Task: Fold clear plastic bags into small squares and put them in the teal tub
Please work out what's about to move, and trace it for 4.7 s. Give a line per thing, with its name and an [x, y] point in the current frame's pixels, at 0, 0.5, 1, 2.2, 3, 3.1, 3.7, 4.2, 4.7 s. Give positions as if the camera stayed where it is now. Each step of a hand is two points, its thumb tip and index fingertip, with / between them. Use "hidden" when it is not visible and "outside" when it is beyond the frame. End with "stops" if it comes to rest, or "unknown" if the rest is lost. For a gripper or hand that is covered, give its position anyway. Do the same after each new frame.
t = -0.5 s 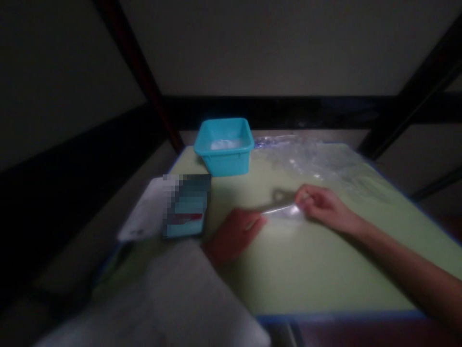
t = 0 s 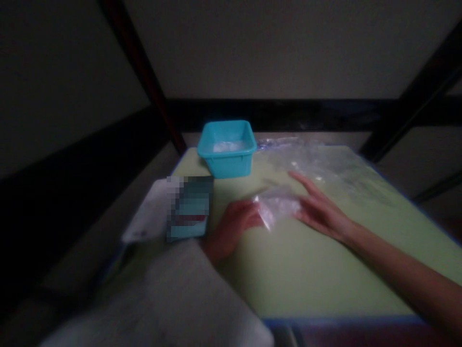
small folded clear plastic bag: [276, 207] [268, 202] [279, 197] [283, 195] [317, 160] [311, 142] [274, 158] [273, 166] [272, 172]
teal plastic tub: [227, 148] [227, 148] [227, 148] [226, 146] [261, 146] [272, 149] [287, 166] stops
left hand: [264, 206]/[266, 209] [262, 202]/[265, 203] [262, 199]/[265, 202] [220, 170]/[225, 164] [231, 172]/[234, 169] [237, 172]/[240, 167] [245, 181]/[249, 176] stops
right hand: [303, 197]/[291, 175] [271, 206]/[267, 189] [278, 203]/[279, 184] [284, 199]/[282, 185] [321, 162]/[311, 147] [315, 152]/[300, 141] [290, 158]/[260, 149] [283, 179]/[267, 179] [274, 181]/[260, 178]

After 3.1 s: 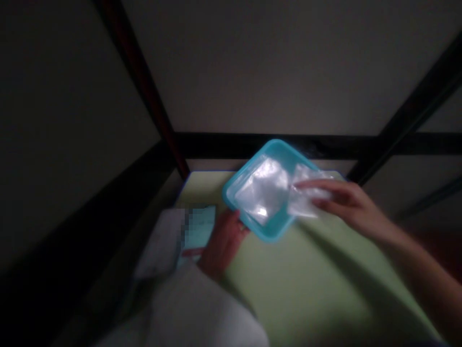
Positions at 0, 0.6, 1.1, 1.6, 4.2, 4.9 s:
small folded clear plastic bag: [307, 192] [274, 196] [274, 201] [272, 204] [273, 208] [273, 209]
teal plastic tub: [273, 190] [286, 204] stops
left hand: [242, 209]/[244, 201] [248, 215]/[251, 207] [252, 217]/[254, 210] [251, 216]/[254, 210] [245, 216]/[254, 212] [247, 219]/[255, 213]
right hand: [310, 202]/[298, 190] [288, 196]/[262, 187] [282, 213]/[268, 213] [274, 213]/[261, 209] [288, 214]/[266, 217] [287, 206]/[279, 212]

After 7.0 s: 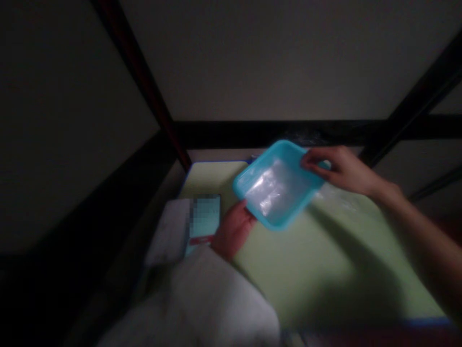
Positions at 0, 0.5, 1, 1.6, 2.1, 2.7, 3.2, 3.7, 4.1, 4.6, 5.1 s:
small folded clear plastic bag: [273, 189] [252, 174] [241, 172] [237, 169] stops
teal plastic tub: [280, 184] [252, 170] [240, 169] [237, 168] stops
large clear plastic bag: hidden hidden [305, 176] [305, 177] [304, 177] [300, 185] [290, 215] [291, 224] [300, 223] [299, 226] [282, 229]
left hand: [249, 201]/[254, 196] [236, 195]/[236, 192] [230, 193]/[230, 192] [231, 193]/[233, 188] [256, 202]/[252, 195] [263, 236]/[268, 232] [259, 222]/[260, 210] [266, 229]/[272, 221] [260, 222]/[262, 215] [252, 206]/[256, 207] [246, 210]/[239, 202]
right hand: [306, 167]/[302, 171] [335, 185]/[329, 187] [317, 194]/[309, 194] [294, 188]/[291, 176] [324, 178]/[315, 162] [343, 179]/[338, 170] [326, 202]/[318, 192] [321, 197]/[314, 189] [338, 218]/[320, 198] [324, 209]/[312, 192] [324, 225]/[309, 202]

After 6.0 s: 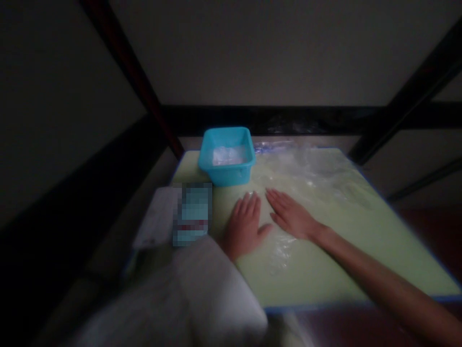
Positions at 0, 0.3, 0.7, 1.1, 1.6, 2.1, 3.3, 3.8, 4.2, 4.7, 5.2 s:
large clear plastic bag: [273, 220] [275, 219] [277, 217] [274, 222] [277, 232] [277, 231] [276, 230] [274, 232] [276, 239] stops
left hand: [271, 226]/[262, 201] [271, 228]/[261, 201] [270, 228]/[261, 200] [266, 230]/[262, 203] [262, 212]/[262, 195] [257, 212]/[257, 196] [252, 197]/[253, 195] [248, 197]/[253, 193] [252, 207]/[261, 200] [269, 222]/[274, 208] [276, 244]/[278, 216]
right hand: [272, 216]/[266, 197] [282, 210]/[279, 190] [291, 207]/[287, 188] [294, 216]/[282, 210] [275, 211]/[267, 194] [261, 218]/[259, 192] [293, 199]/[288, 190] [289, 202]/[285, 186] [288, 207]/[281, 192] [282, 224]/[273, 198] [276, 238]/[269, 202]

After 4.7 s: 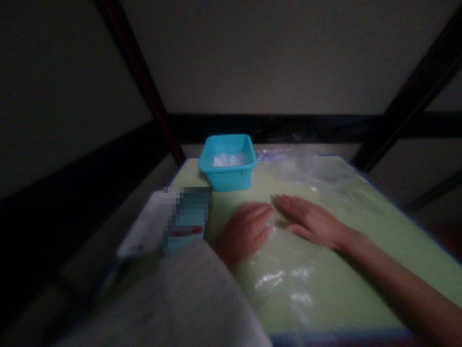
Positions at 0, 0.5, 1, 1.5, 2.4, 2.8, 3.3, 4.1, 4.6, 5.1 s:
large clear plastic bag: [281, 251] [283, 252] [285, 252] [286, 249] [275, 232] [266, 232] [265, 230] [265, 231] [269, 239] [268, 238]
left hand: [272, 228]/[277, 214] [281, 255]/[282, 223] [279, 258]/[284, 228] [278, 248]/[278, 215] [253, 218]/[254, 199] [296, 295]/[303, 254] [299, 326]/[307, 268] outside [267, 245]/[274, 245] [270, 248]/[276, 250]
right hand: [286, 232]/[276, 203] [281, 248]/[271, 208] [297, 224]/[292, 196] [301, 215]/[296, 192] [300, 208]/[295, 195] [284, 217]/[275, 198] [294, 210]/[287, 193] [296, 207]/[289, 191] [295, 236]/[293, 241] [293, 297]/[300, 312]

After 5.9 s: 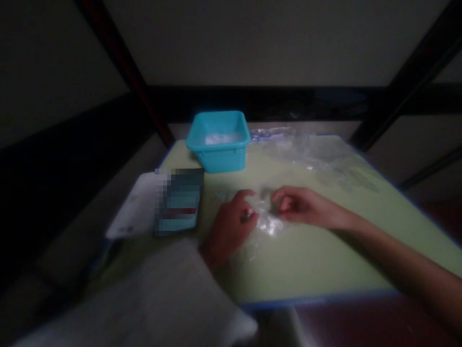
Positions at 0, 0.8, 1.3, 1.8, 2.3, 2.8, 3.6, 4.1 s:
large clear plastic bag: [261, 215] [258, 210] [258, 210] [261, 211] [259, 210] [264, 212] [278, 233] [274, 231]
left hand: [254, 214]/[257, 197] [280, 249]/[286, 242] [278, 248]/[281, 248] [260, 222]/[262, 235] [255, 219]/[259, 229] [242, 209]/[243, 190] [262, 208]/[260, 189] [237, 195]/[234, 172]
right hand: [279, 220]/[275, 207] [284, 220]/[285, 216] [287, 227]/[291, 225] [293, 222]/[301, 222] [286, 235]/[288, 233] [296, 195]/[287, 196] [327, 289]/[300, 261] [277, 201]/[264, 196]

